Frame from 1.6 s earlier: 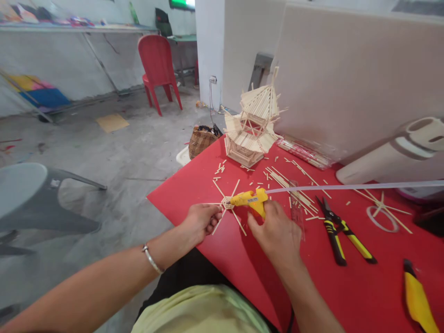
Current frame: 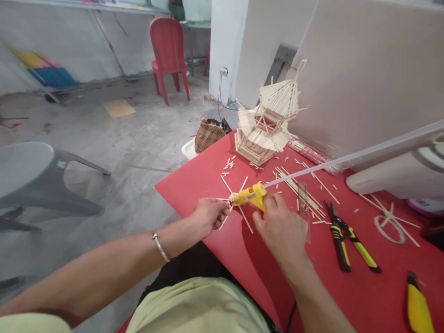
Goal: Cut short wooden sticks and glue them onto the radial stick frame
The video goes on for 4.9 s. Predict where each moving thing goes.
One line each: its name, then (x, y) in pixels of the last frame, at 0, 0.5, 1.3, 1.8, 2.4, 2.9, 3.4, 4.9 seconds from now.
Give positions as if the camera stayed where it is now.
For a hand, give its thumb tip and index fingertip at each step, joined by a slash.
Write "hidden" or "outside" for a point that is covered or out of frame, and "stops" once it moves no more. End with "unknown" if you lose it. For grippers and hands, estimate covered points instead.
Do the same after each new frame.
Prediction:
yellow hot glue gun: (253, 196) (253, 194) (302, 221) (299, 224) stops
right hand: (263, 208)/(267, 203) (262, 205)/(267, 201) (308, 233)/(304, 239) (252, 218)/(247, 213) (248, 213)/(245, 216) stops

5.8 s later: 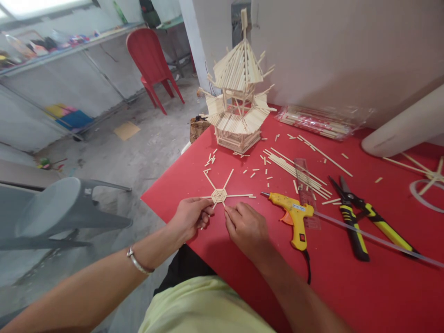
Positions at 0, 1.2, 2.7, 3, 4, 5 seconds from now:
left hand: (213, 201)/(211, 206) (206, 217)/(207, 221) (201, 204)/(202, 210) (209, 201)/(200, 211) (213, 199)/(205, 207) (213, 199)/(207, 207)

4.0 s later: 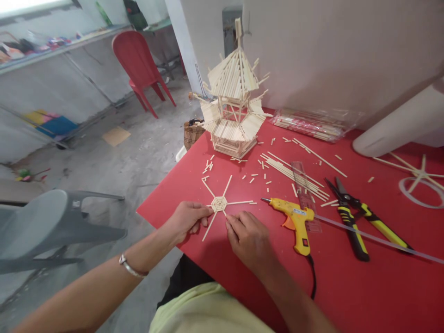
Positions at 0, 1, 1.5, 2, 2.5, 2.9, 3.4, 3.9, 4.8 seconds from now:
left hand: (214, 208)/(207, 218) (214, 209)/(209, 217) (215, 209)/(209, 218) (215, 209)/(209, 217) (213, 208)/(209, 216) (213, 207)/(210, 215) (213, 212)/(208, 219) (196, 226)/(199, 227) (182, 202)/(186, 209)
right hand: (231, 223)/(227, 220) (231, 224)/(227, 220) (231, 224)/(227, 222) (231, 224)/(227, 221) (231, 223)/(227, 220) (231, 223)/(226, 220) (231, 225)/(230, 225) (225, 236)/(224, 230) (248, 209)/(248, 208)

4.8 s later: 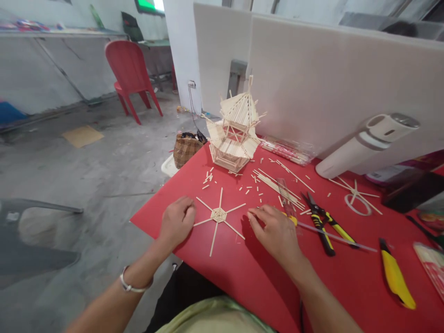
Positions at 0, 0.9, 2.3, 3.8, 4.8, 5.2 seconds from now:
short wooden stick: (205, 187) (207, 185) (218, 220) stops
left hand: (190, 208)/(193, 215) (207, 183)/(205, 186) (217, 218)/(211, 225) (219, 221)/(208, 233) (219, 219)/(215, 224) (220, 219)/(216, 224)
right hand: (252, 214)/(250, 214) (252, 210)/(249, 211) (240, 235)/(237, 239) (240, 237)/(236, 240) stops

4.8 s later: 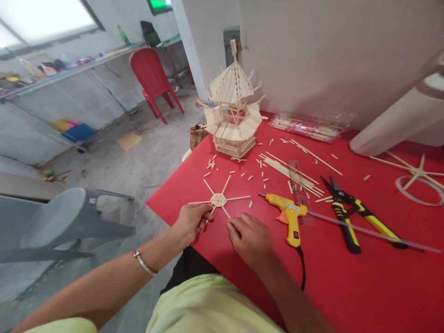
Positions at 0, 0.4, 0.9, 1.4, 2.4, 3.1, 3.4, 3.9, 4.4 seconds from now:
left hand: (214, 205)/(211, 209) (215, 205)/(212, 209) (215, 204)/(210, 209) (214, 206)/(209, 211) (207, 208)/(202, 214) (197, 213)/(196, 217) (210, 204)/(205, 211) (213, 204)/(206, 212) (214, 203)/(207, 211)

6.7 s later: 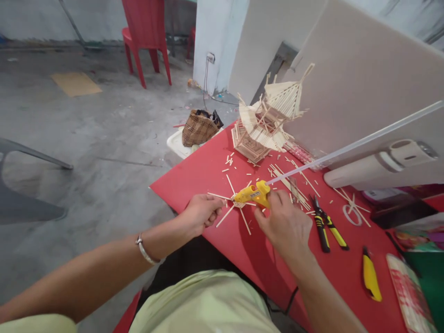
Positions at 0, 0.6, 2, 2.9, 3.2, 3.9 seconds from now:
yellow hot glue gun: (255, 194) (253, 193) (254, 195) (291, 204) stops
short wooden stick: (227, 203) (226, 203) (226, 203) (232, 203) (236, 202) (240, 201)
left hand: (225, 203)/(221, 207) (224, 202)/(222, 205) (225, 203)/(221, 206) (232, 203)/(228, 207) (236, 201)/(230, 206) (242, 198)/(235, 206)
right hand: (264, 205)/(270, 197) (262, 203)/(268, 197) (263, 202)/(268, 195) (289, 215)/(286, 214) (293, 214)/(292, 212) (252, 218)/(252, 226)

